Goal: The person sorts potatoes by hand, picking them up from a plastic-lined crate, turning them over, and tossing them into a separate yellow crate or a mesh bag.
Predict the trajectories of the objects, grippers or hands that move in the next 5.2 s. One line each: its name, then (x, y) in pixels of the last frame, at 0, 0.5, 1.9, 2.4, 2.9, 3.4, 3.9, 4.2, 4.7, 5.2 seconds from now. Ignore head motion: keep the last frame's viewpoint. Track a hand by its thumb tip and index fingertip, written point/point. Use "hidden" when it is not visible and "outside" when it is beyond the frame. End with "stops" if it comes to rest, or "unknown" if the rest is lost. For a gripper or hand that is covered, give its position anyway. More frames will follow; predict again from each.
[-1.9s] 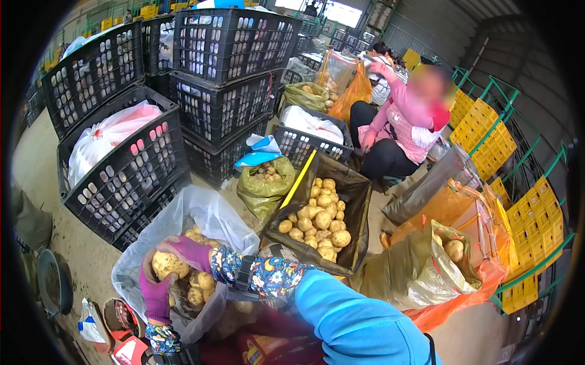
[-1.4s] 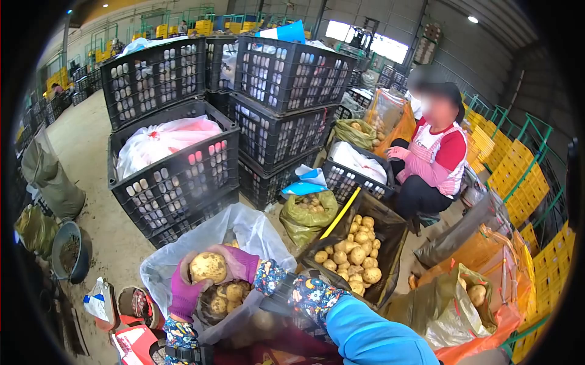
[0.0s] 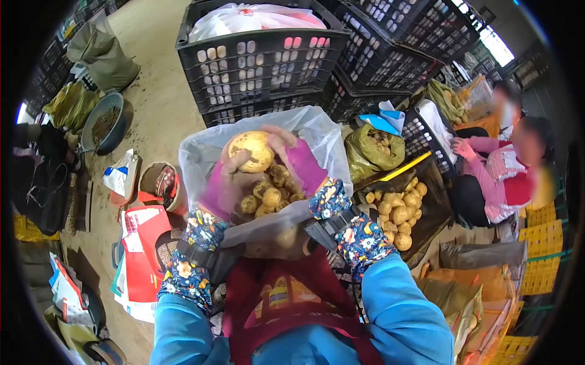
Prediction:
round golden-brown potato: hidden hidden hidden (270, 201) (199, 162) (203, 161) (260, 182) (269, 187) (265, 180) (259, 176)
pale yellow potato: hidden hidden hidden hidden hidden hidden (265, 143) (276, 149) (272, 142) (264, 142)
left hand: (245, 151)/(251, 136) (243, 153)/(243, 131) (222, 138)/(239, 138) (184, 129)/(202, 125) (191, 150)/(199, 149) (194, 149)/(198, 144) (251, 159)/(260, 153) (264, 159)/(283, 164) (259, 150)/(279, 155) (256, 150)/(262, 134)
right hand: (273, 137)/(265, 132) (277, 134)/(274, 134) (372, 144)/(370, 134) (272, 206)/(261, 196) (226, 160)/(226, 161) (256, 196)/(255, 190) (269, 133)/(269, 129) (269, 165)/(279, 126) (281, 127)/(278, 122) (270, 153)/(268, 126)

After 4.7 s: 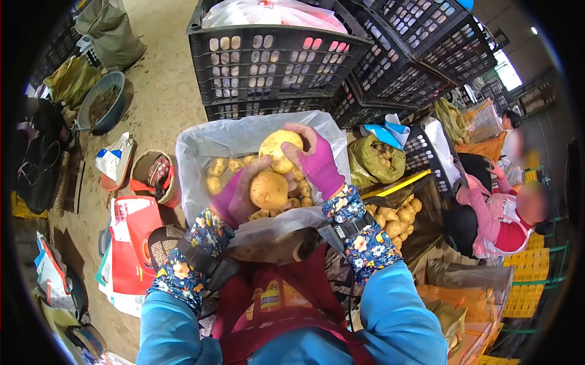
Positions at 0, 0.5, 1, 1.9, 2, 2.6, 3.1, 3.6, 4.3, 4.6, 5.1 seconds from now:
round golden-brown potato: (269, 190) (264, 187) (265, 188) (404, 214) (392, 225) hidden hidden hidden hidden hidden hidden
pale yellow potato: (281, 150) (272, 150) (284, 150) (419, 212) (403, 227) hidden hidden hidden hidden hidden hidden
tan potato with dark spots: (240, 201) (240, 201) (240, 201) (240, 201) (240, 201) (240, 201) (246, 182) (253, 158) (266, 158) (263, 163) (236, 165)
left hand: (267, 159)/(286, 165) (265, 159)/(271, 140) (274, 167)/(272, 141) (260, 149)/(259, 123) (259, 148)/(256, 123) (168, 132)/(190, 124) (151, 130)/(173, 123) (255, 170)/(234, 142) (263, 177)/(251, 146) (261, 179)/(250, 148) (215, 149)/(218, 139)
right hand: (292, 135)/(289, 129) (278, 163)/(279, 132) (295, 146)/(288, 135) (425, 213)/(412, 203) (401, 227)/(401, 219) (278, 171)/(274, 163) (230, 192)/(229, 192) (244, 149)/(248, 137) (254, 156)/(262, 138) (264, 148)/(266, 148) (248, 175)/(247, 167)

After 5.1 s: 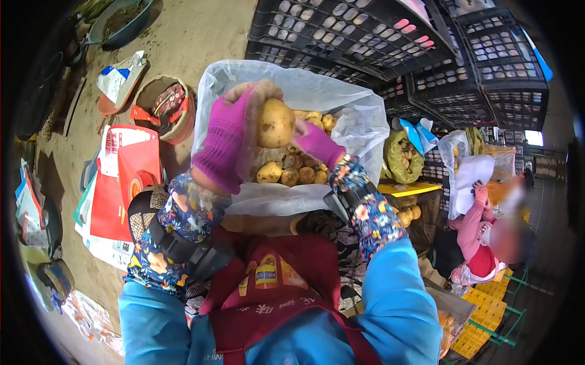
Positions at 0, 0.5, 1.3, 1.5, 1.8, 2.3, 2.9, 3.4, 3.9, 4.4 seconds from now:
tan potato with dark spots: (273, 123) (259, 92) (338, 209) (341, 208) (328, 198) (320, 199) (316, 186) (306, 181) (319, 201) (327, 155)
large oblong yellow potato: (270, 172) (287, 162) (338, 134) (338, 131) (335, 133) (328, 135) (325, 127) (318, 131) (333, 132) (344, 127)
left hand: (273, 104)/(279, 91) (256, 69)/(264, 66) (333, 133)/(347, 145) (336, 129)/(348, 139) (327, 125)/(339, 141) (317, 131)/(331, 126) (309, 153)/(313, 107) (300, 168)/(304, 113) (317, 144)/(323, 109) (303, 125)/(311, 111)
right hand: (284, 139)/(282, 127) (274, 168)/(275, 148) (367, 133)/(358, 121) (366, 128)/(353, 118) (371, 118)/(348, 120) (342, 159)/(350, 121) (350, 142)/(350, 119) (349, 140)/(346, 127) (338, 150)/(347, 115) (358, 141)/(326, 118)

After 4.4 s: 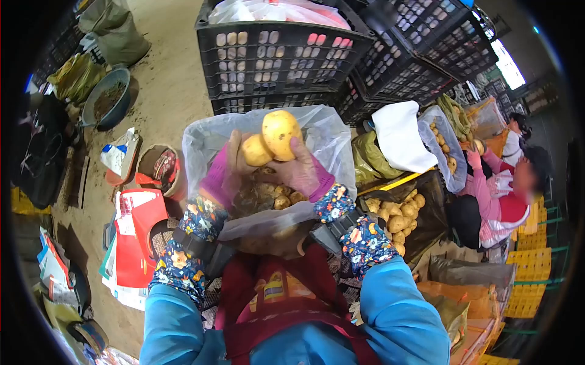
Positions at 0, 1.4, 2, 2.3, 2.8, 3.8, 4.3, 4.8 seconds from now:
mud-flecked golden potato: hidden hidden hidden hidden (257, 152) (226, 150) (278, 185) (281, 181)
round yellow potato with mud patch: hidden hidden hidden hidden hidden (252, 150) (287, 149) (289, 146)
left hand: (249, 142)/(259, 134) (237, 132)/(257, 129) (181, 113)/(208, 109) (174, 117)/(201, 112) (226, 129)/(223, 126) (216, 130)/(223, 128) (289, 169)/(279, 136) (288, 168)/(281, 129)
right hand: (292, 140)/(269, 134) (472, 310)/(481, 304) (295, 198)/(298, 195) (289, 205)/(296, 200) (257, 138)/(251, 163) (247, 161)/(245, 144) (284, 151)/(288, 130) (297, 129)/(289, 128)

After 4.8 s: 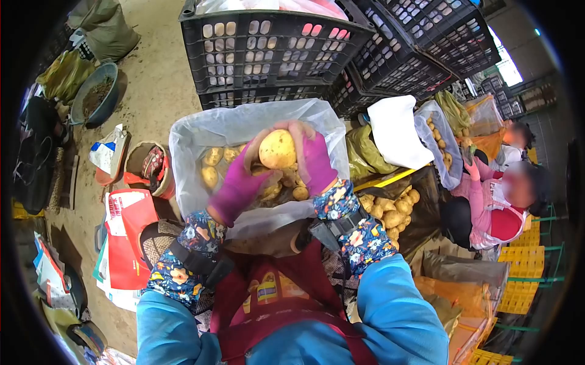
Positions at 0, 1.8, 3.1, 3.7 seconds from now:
round muddy potato: hidden hidden (282, 175) (220, 146)
left hand: (277, 174)/(268, 130) (213, 138)/(226, 129) (194, 124)/(208, 123) (232, 145)/(221, 131)
right hand: (286, 131)/(278, 128) (409, 182)/(409, 179) (281, 179)/(281, 174) (259, 145)/(259, 156)

